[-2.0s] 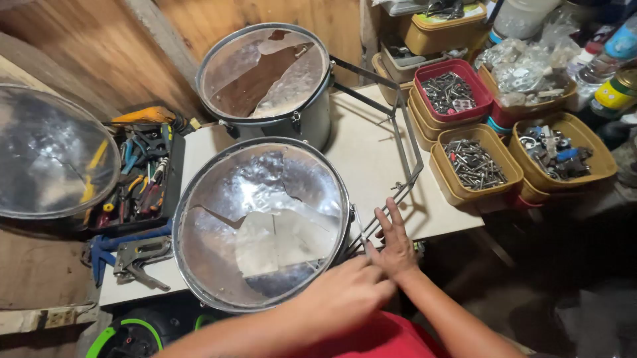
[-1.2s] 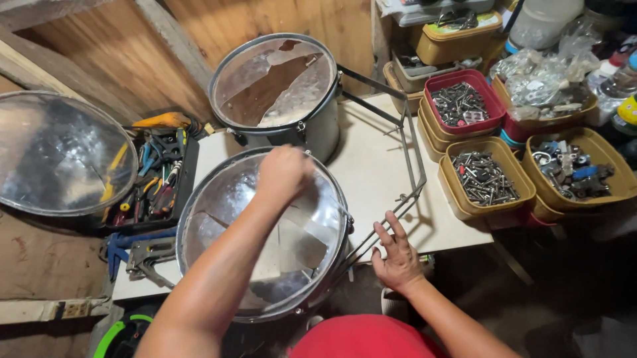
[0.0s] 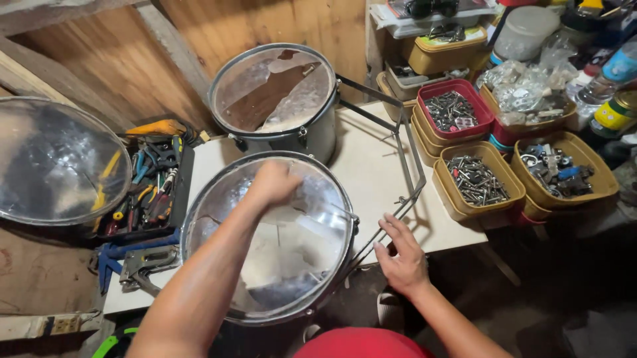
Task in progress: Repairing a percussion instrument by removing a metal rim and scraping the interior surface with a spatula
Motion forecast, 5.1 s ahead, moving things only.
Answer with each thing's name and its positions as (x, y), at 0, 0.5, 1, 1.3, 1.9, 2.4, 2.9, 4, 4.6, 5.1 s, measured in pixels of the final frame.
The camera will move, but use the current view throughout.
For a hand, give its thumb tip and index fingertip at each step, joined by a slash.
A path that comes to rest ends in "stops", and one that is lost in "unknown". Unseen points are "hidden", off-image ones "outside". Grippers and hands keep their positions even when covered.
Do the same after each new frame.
thin metal wrench: (325, 206) (361, 250) (346, 194) (325, 223) (321, 226) (317, 229) (273, 291) (299, 264) (324, 263) (322, 263)
left hand: (298, 179)/(286, 184) (367, 308)/(367, 299) (342, 154)/(343, 150) (302, 226)/(284, 236) (413, 175)/(409, 179) (291, 201)/(287, 201) (251, 278)/(246, 271) (291, 239)/(291, 218) (324, 227)/(328, 208) (320, 228)/(325, 212)
right hand: (377, 244)/(381, 222) (371, 240)/(371, 216) (405, 285)/(407, 268) (388, 255)/(385, 241) (408, 257)/(411, 241) (369, 236)/(368, 230) (311, 312)/(305, 299) (323, 305)/(327, 293) (316, 316)/(316, 304) (322, 301)/(325, 299)

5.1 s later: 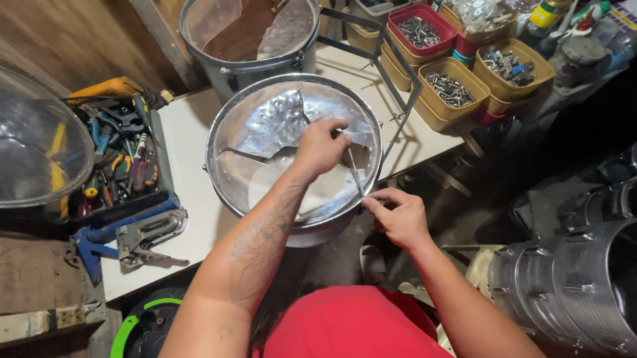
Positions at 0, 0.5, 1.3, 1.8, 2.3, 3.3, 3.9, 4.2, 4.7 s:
thin metal wrench: (354, 171) (322, 220) (390, 211) (375, 177) (385, 186) (403, 204) (398, 207) (395, 209) (390, 212)
left hand: (349, 136)/(347, 124) (283, 228)/(283, 224) (310, 247)/(305, 236) (263, 285)/(257, 278) (279, 307)/(276, 298) (286, 296)/(281, 287) (286, 298)/(281, 290) (290, 292)/(288, 285) (285, 294)/(279, 289)
right hand: (368, 199)/(369, 196) (377, 217)/(375, 217) (410, 225)/(405, 216) (394, 162)/(381, 160) (324, 184)/(296, 163) (433, 212)/(434, 197) (345, 158)/(345, 135) (306, 234)/(285, 213) (405, 238)/(409, 218)

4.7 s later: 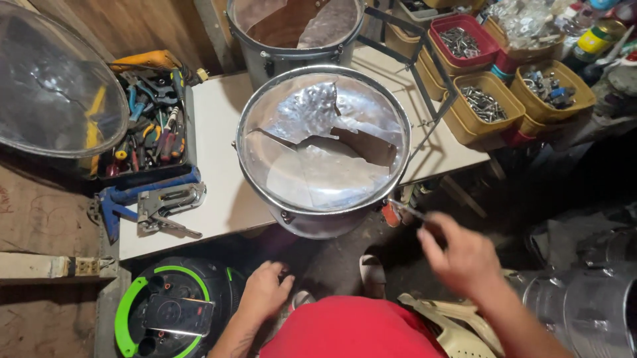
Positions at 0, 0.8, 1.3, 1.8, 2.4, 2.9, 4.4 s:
thin metal wrench: (410, 211) (358, 196) (396, 220) (410, 212) (398, 182) hidden (391, 214)
left hand: (291, 278)/(286, 272) (293, 284)/(287, 279) (289, 282)/(285, 273) (283, 283)/(278, 278) (281, 288)/(275, 282) (290, 285)/(283, 277) (444, 253)/(449, 240)
right hand: (422, 238)/(428, 220) (351, 201)/(345, 171) (400, 258)/(397, 246) (422, 228)/(414, 223) (413, 171)/(399, 174) (380, 174)/(393, 158) (382, 204)/(400, 217)

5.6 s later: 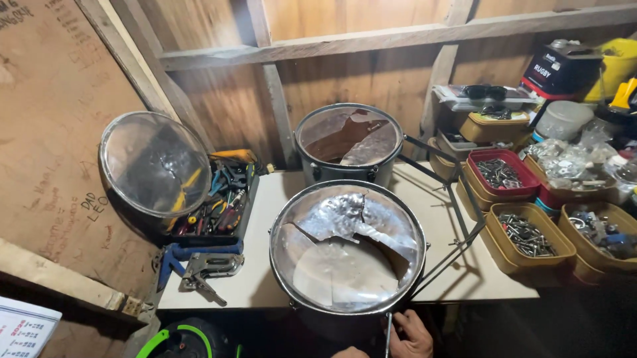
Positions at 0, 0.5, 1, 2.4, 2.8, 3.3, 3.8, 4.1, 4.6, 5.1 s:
thin metal wrench: hidden (401, 319) (355, 310) (286, 313) (242, 295) (246, 290) (245, 299) (250, 285) (268, 298) (266, 322)
right hand: (386, 319)/(390, 318) (393, 318)/(390, 318) (392, 318)/(391, 313) (375, 245)/(378, 234) (375, 249)/(378, 241) (375, 248)/(378, 242) (376, 247)/(378, 241) (377, 247)/(379, 241) (382, 243)/(382, 240) (380, 269)/(379, 265)

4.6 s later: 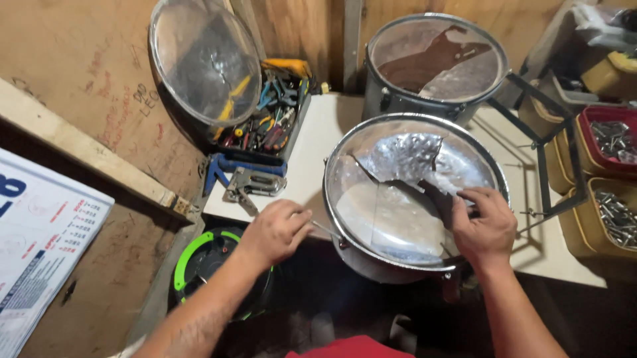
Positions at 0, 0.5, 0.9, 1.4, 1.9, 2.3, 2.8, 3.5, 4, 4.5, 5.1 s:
thin metal wrench: (318, 227) (310, 248) (358, 264) (334, 214) (304, 255) (353, 264) (321, 211) (362, 259) (333, 212) (330, 202) (330, 202)
blue-handled pliers: (267, 95) (267, 95) (267, 95) (267, 95) (267, 95) (267, 95) (267, 95) (267, 95) (267, 95) (267, 95) (278, 86)
left hand: (314, 227)/(312, 215) (297, 266)/(286, 250) (394, 313)/(389, 306) (351, 167)/(346, 177) (284, 269)/(281, 277) (394, 314)/(375, 306) (315, 179)/(310, 171) (431, 298)/(407, 299) (332, 158)/(328, 163) (290, 133)/(286, 133) (291, 97)/(288, 97)
right hand: (458, 196)/(459, 192) (453, 224)/(453, 220) (466, 226)/(462, 219) (469, 227)/(463, 218) (470, 230)/(463, 219) (470, 230)/(462, 221) (467, 225)/(460, 217) (467, 229)/(460, 220) (463, 230)/(456, 220) (500, 245)/(487, 240) (475, 194)/(469, 188)

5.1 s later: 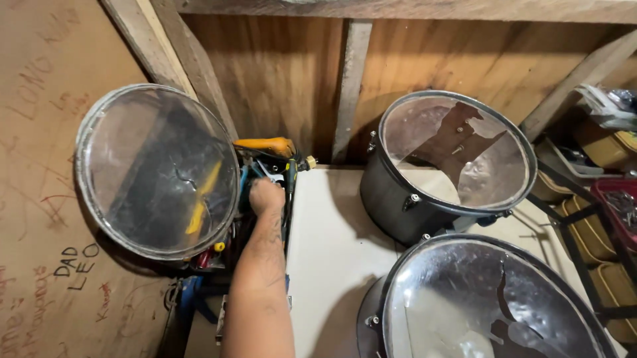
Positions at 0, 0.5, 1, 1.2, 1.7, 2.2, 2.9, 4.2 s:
thin metal wrench: outside outside outside outside (362, 348) outside outside outside
blue-handled pliers: (261, 175) (260, 195) (210, 342) outside hidden hidden hidden hidden
left hand: (277, 185)/(272, 183) (254, 182)/(249, 184) outside outside unknown
right hand: (524, 301)/(512, 290) (487, 278)/(482, 271) outside outside outside outside outside outside

